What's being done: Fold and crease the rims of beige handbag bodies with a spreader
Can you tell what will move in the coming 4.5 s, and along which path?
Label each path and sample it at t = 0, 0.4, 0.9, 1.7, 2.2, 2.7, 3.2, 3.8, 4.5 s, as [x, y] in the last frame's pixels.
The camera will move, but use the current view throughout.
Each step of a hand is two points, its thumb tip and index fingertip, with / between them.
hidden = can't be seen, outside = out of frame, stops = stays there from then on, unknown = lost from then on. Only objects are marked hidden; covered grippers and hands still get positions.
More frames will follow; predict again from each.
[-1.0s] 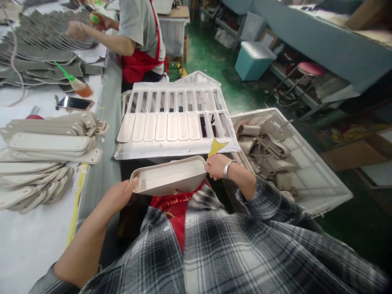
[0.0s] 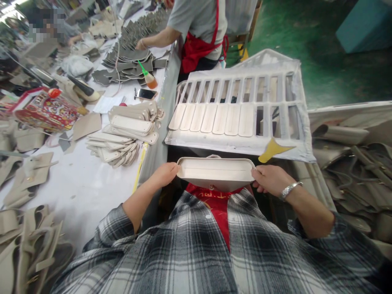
beige handbag body: [216, 172] [217, 172] [216, 173] [218, 173] [218, 171] [210, 171] [209, 171] [209, 170] [212, 171]
left hand: [181, 167]/[176, 175] [182, 166]/[177, 173] [182, 167]/[176, 174] [182, 166]/[178, 174] [184, 164]/[175, 172] [243, 192]/[250, 179] [244, 196]/[247, 180] [244, 197]/[249, 176] [182, 165]/[175, 167]

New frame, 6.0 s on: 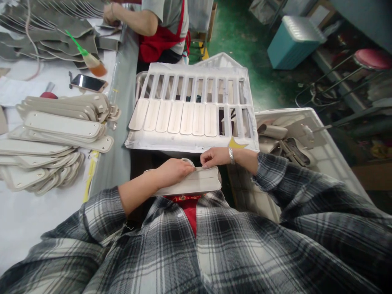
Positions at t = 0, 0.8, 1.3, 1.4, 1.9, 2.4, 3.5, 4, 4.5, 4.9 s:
beige handbag body: [186, 181] [178, 181] [176, 181] [175, 181] [179, 182] [181, 183] [182, 181] [180, 180] [181, 176] [181, 175]
left hand: [188, 173]/[193, 173] [168, 174]/[175, 175] [145, 177]/[154, 175] [143, 177]/[152, 175] [153, 179]/[159, 174] [193, 197]/[195, 194] [193, 188]/[191, 188] [193, 187]/[190, 188] [180, 186]/[175, 188] [179, 183]/[176, 185]
right hand: [204, 169]/[206, 167] [179, 172]/[185, 167] [157, 175]/[163, 168] [152, 175]/[158, 169] [196, 168]/[199, 165] [214, 194]/[211, 194] [213, 187]/[222, 184] [205, 187]/[202, 195] [195, 184]/[192, 192] [190, 184]/[186, 191]

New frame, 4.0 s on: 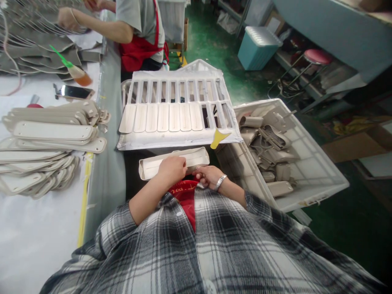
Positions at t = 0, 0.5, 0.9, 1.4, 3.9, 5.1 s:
beige handbag body: [174, 163] [174, 160] [174, 160] [173, 160] [179, 163] [184, 164]
yellow plastic spreader: [218, 138] [218, 138] [218, 138] [218, 138] [226, 146] [208, 159]
left hand: [185, 167]/[183, 169] [174, 168]/[171, 170] [174, 166]/[171, 169] [161, 172]/[157, 172] [207, 165]/[202, 148] [203, 141]/[203, 149]
right hand: [197, 167]/[194, 173] [187, 166]/[185, 173] [183, 167]/[180, 173] [176, 168]/[172, 175] [232, 144]/[233, 149] [204, 142]/[208, 149]

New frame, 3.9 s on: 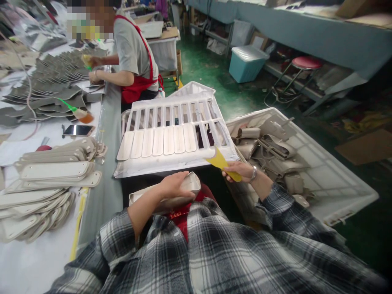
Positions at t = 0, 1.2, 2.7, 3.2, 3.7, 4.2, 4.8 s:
yellow plastic spreader: [222, 163] [204, 177] [182, 178] [218, 173] [215, 192] [212, 192] [209, 195]
left hand: [193, 195]/[190, 174] [189, 168]/[191, 174] [160, 180]/[158, 178] [192, 197]/[187, 173] [194, 192]/[190, 172] [191, 189]/[195, 168] [189, 188]/[195, 172]
right hand: [218, 169]/[220, 174] [191, 167]/[198, 173] [161, 174]/[170, 174] [207, 170]/[211, 173] [207, 191]/[206, 191] [201, 187]/[201, 187] [197, 189]/[201, 191]

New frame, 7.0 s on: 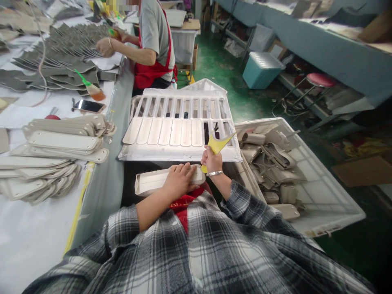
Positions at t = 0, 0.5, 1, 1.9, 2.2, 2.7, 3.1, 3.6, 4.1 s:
beige handbag body: [168, 180] [169, 182] [165, 182] [169, 182] [173, 181] [170, 177] [165, 179] [157, 186] [169, 180]
yellow plastic spreader: [214, 148] [178, 164] [146, 164] [140, 164] [141, 163] [151, 165] [167, 165] [179, 188] [159, 206]
left hand: [197, 186]/[194, 167] [123, 176]/[130, 169] [112, 176]/[139, 171] [131, 184]/[139, 184] [133, 185]/[140, 185] [130, 177]/[139, 175] [125, 176]/[138, 174] [122, 177]/[140, 176] [122, 177]/[141, 173]
right hand: [206, 143]/[205, 148] [173, 162]/[177, 162] [127, 163]/[141, 162] [120, 180]/[133, 175] [121, 179]/[135, 175] [130, 174]/[143, 174] [149, 166]/[162, 168] [171, 180]/[181, 184] [156, 199]/[158, 202]

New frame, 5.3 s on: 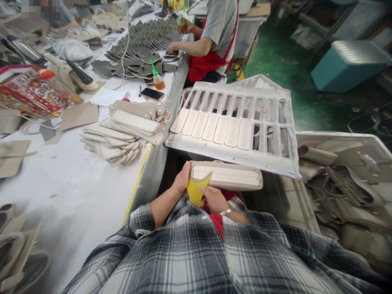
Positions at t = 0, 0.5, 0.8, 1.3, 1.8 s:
yellow plastic spreader: [196, 190] [191, 191] [195, 189] [198, 188] [261, 190]
left hand: [189, 162]/[197, 164] [198, 165]/[196, 165] [204, 166]/[200, 168] [205, 160]/[203, 165] [191, 170]/[193, 165]
right hand: [199, 187]/[198, 193] [194, 189]/[192, 193] [191, 189]/[191, 187] [198, 188]/[197, 190] [267, 189]/[260, 183]

